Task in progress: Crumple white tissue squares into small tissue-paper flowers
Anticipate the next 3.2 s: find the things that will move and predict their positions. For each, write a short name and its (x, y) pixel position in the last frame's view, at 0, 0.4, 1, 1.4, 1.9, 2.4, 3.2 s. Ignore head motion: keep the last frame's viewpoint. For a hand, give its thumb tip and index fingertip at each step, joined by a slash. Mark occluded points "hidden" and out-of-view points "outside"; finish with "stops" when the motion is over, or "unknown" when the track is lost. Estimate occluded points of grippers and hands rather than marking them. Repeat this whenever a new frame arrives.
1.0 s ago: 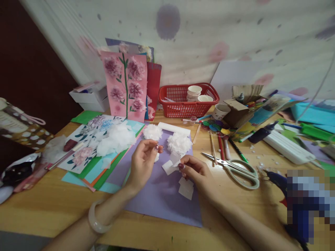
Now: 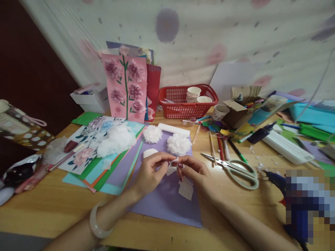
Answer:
left hand: (169, 162)/(177, 162) (171, 163)/(178, 162) (172, 162)/(177, 162) (172, 163)/(177, 162) (172, 163)/(176, 163) (172, 161)/(174, 161) (160, 151)/(160, 149)
right hand: (178, 165)/(176, 166) (179, 164)/(176, 166) (177, 167)/(175, 168) (176, 167)/(175, 168) (176, 167)/(175, 167) (176, 169)/(175, 171) (179, 169)/(179, 172)

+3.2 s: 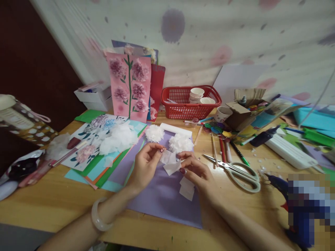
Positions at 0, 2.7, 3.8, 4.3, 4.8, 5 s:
white tissue square: (173, 158) (188, 166) (183, 161) (180, 159) (179, 161) (178, 161)
left hand: (162, 150)/(162, 149) (144, 228)/(158, 245) (183, 166)/(183, 159) (175, 156)/(176, 155) (179, 162)/(176, 156) (178, 162)/(175, 162)
right hand: (181, 169)/(181, 172) (195, 172)/(197, 169) (185, 160)/(183, 167) (184, 157)/(174, 165) (181, 163)/(174, 167) (180, 165)/(173, 169)

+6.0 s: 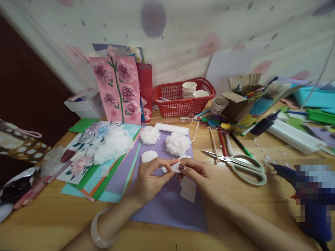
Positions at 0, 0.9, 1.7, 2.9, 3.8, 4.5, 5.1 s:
white tissue square: (176, 167) (175, 166) (175, 165) (174, 163) (176, 165) (175, 160) (175, 162)
left hand: (174, 171)/(170, 172) (173, 171)/(169, 157) (170, 167)/(172, 159) (168, 164)/(176, 160) (172, 168)/(178, 161) (160, 159)/(169, 160) (174, 165)/(167, 167)
right hand: (178, 167)/(177, 175) (178, 167)/(176, 175) (178, 165)/(177, 175) (178, 165)/(172, 166) (177, 167)/(175, 168) (178, 170)/(180, 170) (179, 166)/(174, 168)

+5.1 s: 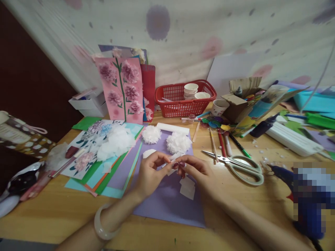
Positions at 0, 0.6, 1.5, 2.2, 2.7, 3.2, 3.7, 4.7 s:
white tissue square: (175, 160) (178, 161) (176, 157) (186, 166) (188, 166) (196, 173) (193, 171) (191, 163)
white tissue square: (186, 183) (186, 183) (186, 183) (186, 183) (186, 183) (186, 183) (186, 183) (181, 179)
thin white tissue layer: hidden hidden (166, 152) (126, 141) hidden hidden hidden hidden
left hand: (175, 163)/(168, 165) (175, 167)/(172, 169) (163, 150)/(160, 146) (126, 140)/(119, 136) (166, 164)/(171, 162) (180, 161)/(177, 163) (170, 157)/(168, 157) (182, 186)/(182, 176)
right hand: (180, 164)/(175, 166) (177, 166)/(178, 170) (181, 163)/(179, 165) (191, 160)/(188, 162) (194, 162)/(197, 166) (200, 171)/(205, 171) (195, 165)/(199, 168) (194, 160)/(191, 160)

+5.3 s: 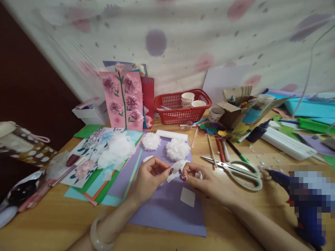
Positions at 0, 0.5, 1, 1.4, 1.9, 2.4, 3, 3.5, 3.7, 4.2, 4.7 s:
white tissue square: (176, 170) (177, 174) (178, 173) (177, 174) (177, 175) (177, 175) (178, 174) (176, 174) (179, 178) (177, 175) (179, 172)
left hand: (171, 170)/(166, 170) (179, 180)/(176, 170) (174, 174)/(176, 175) (172, 175)/(175, 177) (170, 176)/(174, 177) (170, 177)/(175, 176) (171, 178)/(172, 174) (165, 173)/(170, 173) (170, 178)/(172, 175) (167, 174)/(169, 170) (157, 165)/(161, 163)
right hand: (181, 176)/(187, 180) (180, 178)/(178, 185) (181, 177)/(183, 187) (181, 179)/(180, 188) (181, 179)/(182, 189) (181, 180)/(181, 189) (178, 179)/(179, 186) (182, 177)/(182, 184) (177, 181)/(180, 188) (182, 176)/(183, 184) (183, 175)/(184, 181)

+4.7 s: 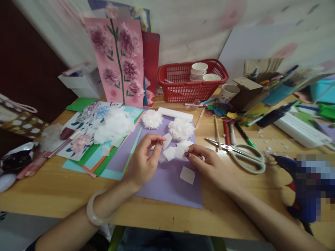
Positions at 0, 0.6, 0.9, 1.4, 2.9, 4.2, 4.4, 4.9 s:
white tissue square: (181, 151) (183, 154) (180, 153) (181, 155) (181, 156) (188, 151) (191, 149) (196, 148)
left hand: (160, 143)/(164, 142) (179, 161)/(182, 154) (177, 158)/(176, 160) (179, 162)/(173, 156) (178, 160)/(185, 156) (152, 132)/(150, 127) (126, 122)/(124, 116) (190, 175)/(187, 173)
right hand: (187, 155)/(187, 161) (188, 152)/(184, 165) (186, 155)/(182, 163) (184, 157)/(183, 167) (184, 158)/(182, 163) (190, 151)/(185, 157) (196, 142)/(189, 150) (204, 136)/(201, 149)

